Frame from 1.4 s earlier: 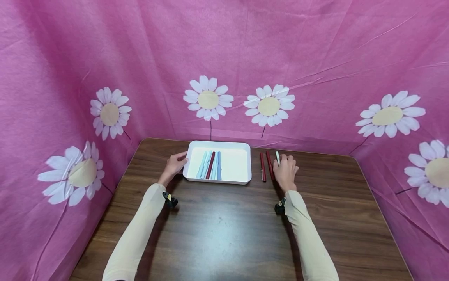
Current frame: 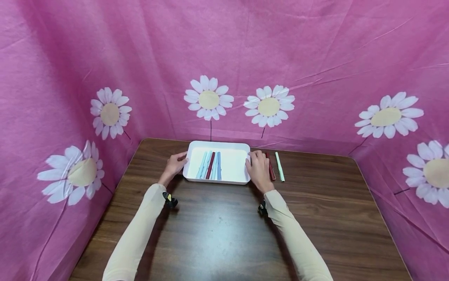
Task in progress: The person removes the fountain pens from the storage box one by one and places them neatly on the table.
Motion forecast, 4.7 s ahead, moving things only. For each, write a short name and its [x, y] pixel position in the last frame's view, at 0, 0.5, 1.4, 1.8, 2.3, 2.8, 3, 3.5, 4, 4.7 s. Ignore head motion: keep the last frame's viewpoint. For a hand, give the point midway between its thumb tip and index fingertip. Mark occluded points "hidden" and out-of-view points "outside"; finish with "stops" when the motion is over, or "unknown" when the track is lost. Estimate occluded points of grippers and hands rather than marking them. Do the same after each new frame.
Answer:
blue fountain pen: [219, 166] [219, 166] [219, 166] [219, 166] [220, 166] [221, 166] [221, 165] [223, 162] [230, 158] [241, 155]
right hand: [253, 157] [246, 158] [228, 164] [225, 165] [224, 168] [226, 170] [226, 168] [229, 164] [235, 160] [248, 157]

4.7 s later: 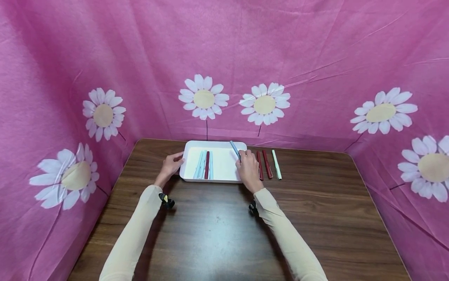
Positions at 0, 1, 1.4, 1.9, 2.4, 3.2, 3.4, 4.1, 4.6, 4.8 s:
blue fountain pen: [238, 154] [272, 153] [281, 156] [286, 161] [284, 165] stops
right hand: [244, 156] [278, 154] [288, 158] [293, 161] [291, 164] [291, 163] [291, 160] [279, 154] [264, 152] [255, 153]

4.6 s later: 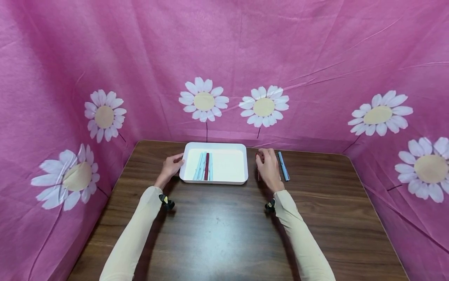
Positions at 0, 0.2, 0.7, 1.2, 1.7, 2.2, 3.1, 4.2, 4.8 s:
light blue fountain pen: [211, 167] [211, 167] [211, 167] [211, 167] [211, 167] [211, 167] [211, 166] [221, 163] [236, 153]
right hand: [263, 153] [255, 154] [242, 154] [231, 158] [223, 162] [216, 165] [216, 172] [225, 162] [241, 157]

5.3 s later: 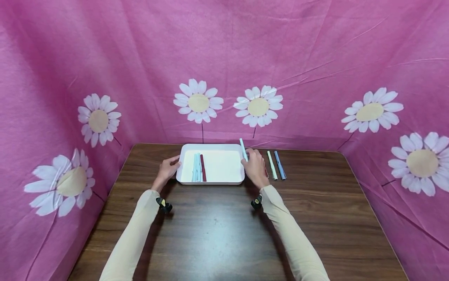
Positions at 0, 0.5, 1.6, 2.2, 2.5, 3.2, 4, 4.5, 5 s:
light blue fountain pen: [244, 151] [260, 153] [285, 160] [287, 165] stops
right hand: [249, 156] [265, 157] [292, 163] [295, 166] [295, 167] [281, 156] [254, 152] [236, 153] [221, 159]

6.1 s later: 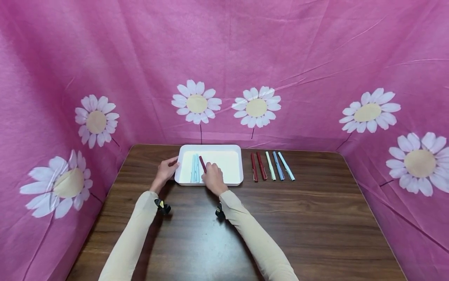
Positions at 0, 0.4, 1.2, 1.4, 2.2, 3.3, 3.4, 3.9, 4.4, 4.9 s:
dark red fountain pen: [205, 169] [206, 169] [214, 159] [217, 156] [246, 150] [290, 157] [291, 159] [295, 166] stops
right hand: [209, 175] [210, 175] [221, 163] [224, 161] [253, 155] [298, 162] [300, 163] [304, 169] [304, 169] [296, 159]

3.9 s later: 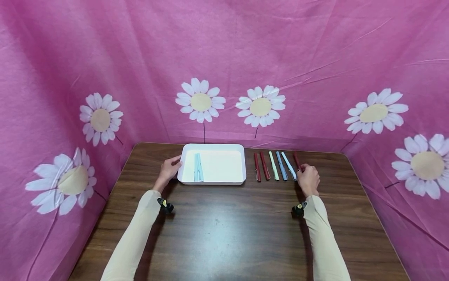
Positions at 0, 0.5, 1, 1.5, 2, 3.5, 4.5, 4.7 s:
right hand: [308, 170] [307, 169] [300, 159] [283, 155] [257, 155] [206, 171] [212, 174] [213, 174]

